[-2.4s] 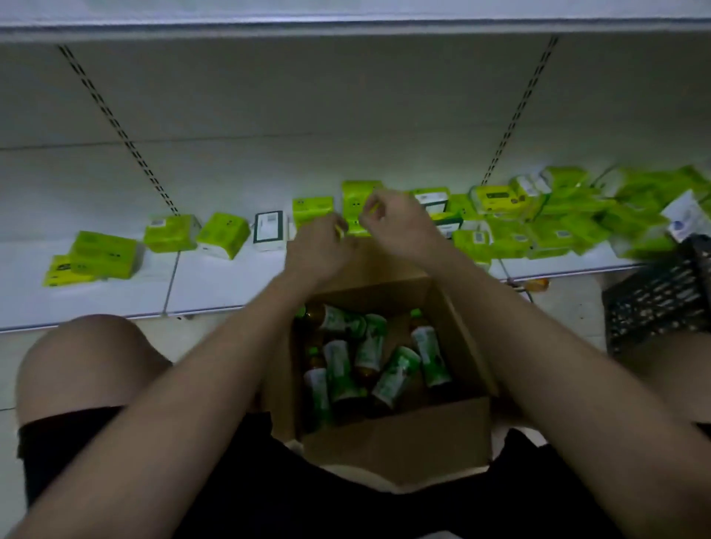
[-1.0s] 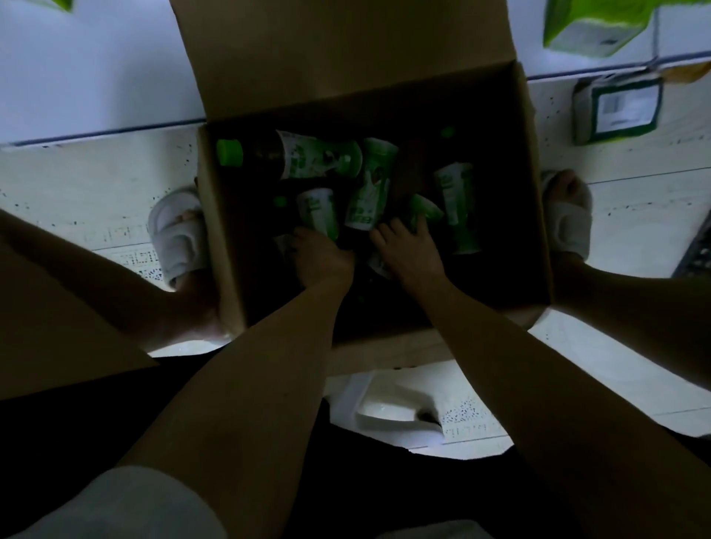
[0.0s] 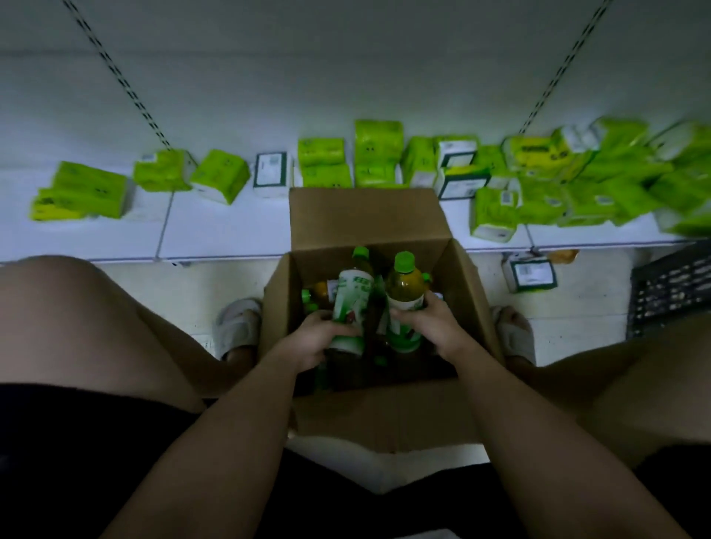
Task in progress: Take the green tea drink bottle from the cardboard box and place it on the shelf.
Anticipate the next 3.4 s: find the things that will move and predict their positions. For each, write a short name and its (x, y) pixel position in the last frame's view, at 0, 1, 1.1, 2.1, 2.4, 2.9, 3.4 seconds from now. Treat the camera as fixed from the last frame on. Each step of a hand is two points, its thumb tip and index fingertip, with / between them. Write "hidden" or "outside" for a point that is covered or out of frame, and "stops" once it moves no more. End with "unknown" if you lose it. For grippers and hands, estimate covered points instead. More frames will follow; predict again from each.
green tea bottle: (352, 302) hidden hidden outside outside outside outside
green tea bottle: (405, 303) hidden hidden outside outside outside outside
left hand: (364, 332)/(350, 318) outside outside outside outside outside outside
right hand: (389, 311)/(398, 292) outside unknown

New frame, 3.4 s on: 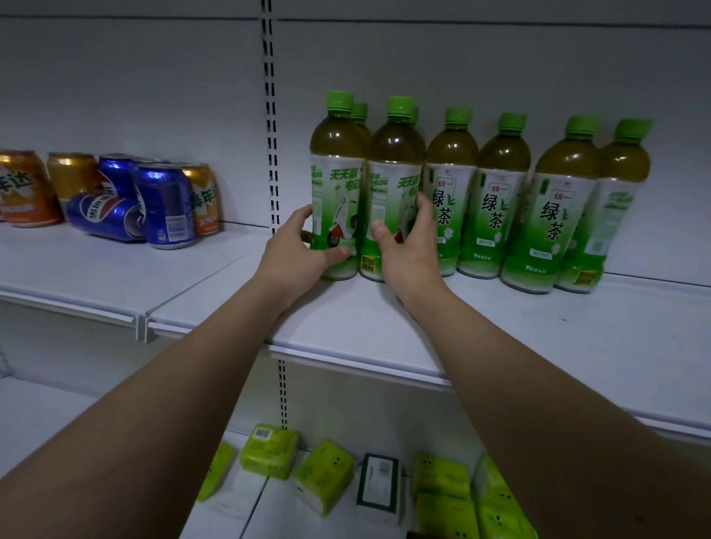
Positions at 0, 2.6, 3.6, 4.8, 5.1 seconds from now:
green tea bottle: (392, 189) hidden (371, 190) stops
green tea bottle: hidden outside outside (497, 235) (494, 236)
left hand: (349, 246)/(321, 203) outside outside (531, 284)/(463, 203) (524, 296)/(448, 209)
right hand: (374, 222)/(411, 190) outside outside outside outside

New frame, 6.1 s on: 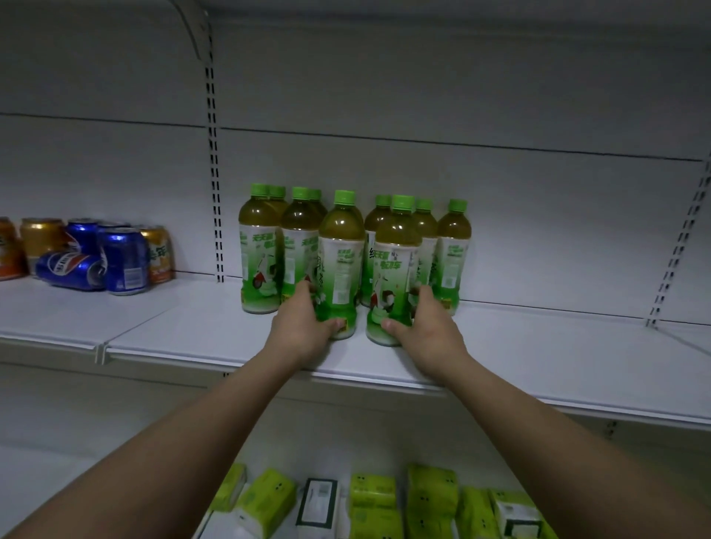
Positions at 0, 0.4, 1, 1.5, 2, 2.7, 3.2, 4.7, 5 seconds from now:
green tea bottle: (394, 271) (379, 257) stops
left hand: (344, 318)/(319, 287) (341, 306)/(318, 281) (350, 326)/(332, 307) (438, 513)/(427, 505) outside outside outside outside outside/(429, 472)
right hand: (381, 318)/(407, 288) (364, 300)/(388, 283) (381, 323)/(387, 325) (442, 484)/(453, 503) outside outside outside outside outside

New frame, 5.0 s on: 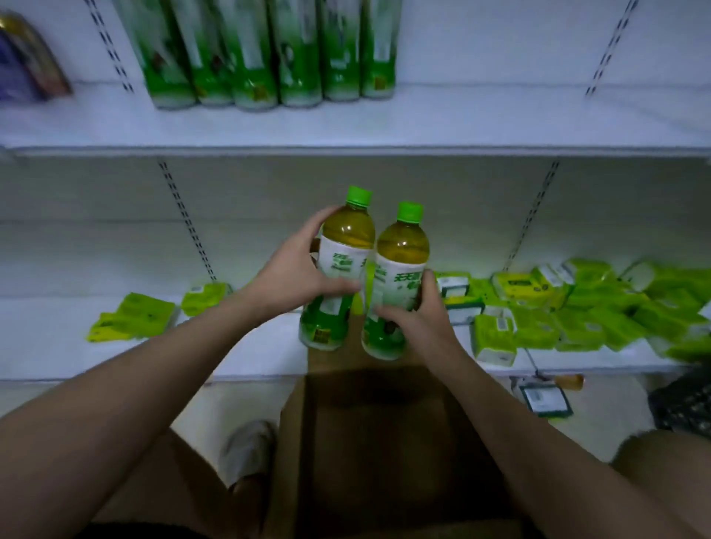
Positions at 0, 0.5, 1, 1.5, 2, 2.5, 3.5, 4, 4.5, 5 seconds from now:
green tea bottle: (156, 39) (156, 39) (156, 39) (156, 39) (156, 39) (156, 39) (156, 39) (151, 18) stops
green tea bottle: (204, 42) (204, 42) (204, 42) (204, 42) (204, 42) (204, 42) (204, 42) (203, 23) stops
green tea bottle: (249, 42) (249, 42) (249, 42) (249, 42) (249, 42) (245, 10) stops
green tea bottle: (339, 269) outside (320, 19) (340, 15) stops
green tea bottle: (397, 281) outside (380, 7) (387, 12) (386, 7) outside stops
left hand: (358, 292)/(347, 209) (325, 10)/outside (346, 21)/outside (355, 23)/outside (322, 38)/outside (305, 65)/outside (290, 61)/(216, 16) (237, 59)/(115, 8) (248, 63)/outside (247, 64)/outside
right hand: (376, 310)/(396, 272) (351, 22)/outside (356, 40)/(386, 12) (368, 40)/(397, 19) (372, 50)/outside (332, 70)/outside (333, 69)/outside stops

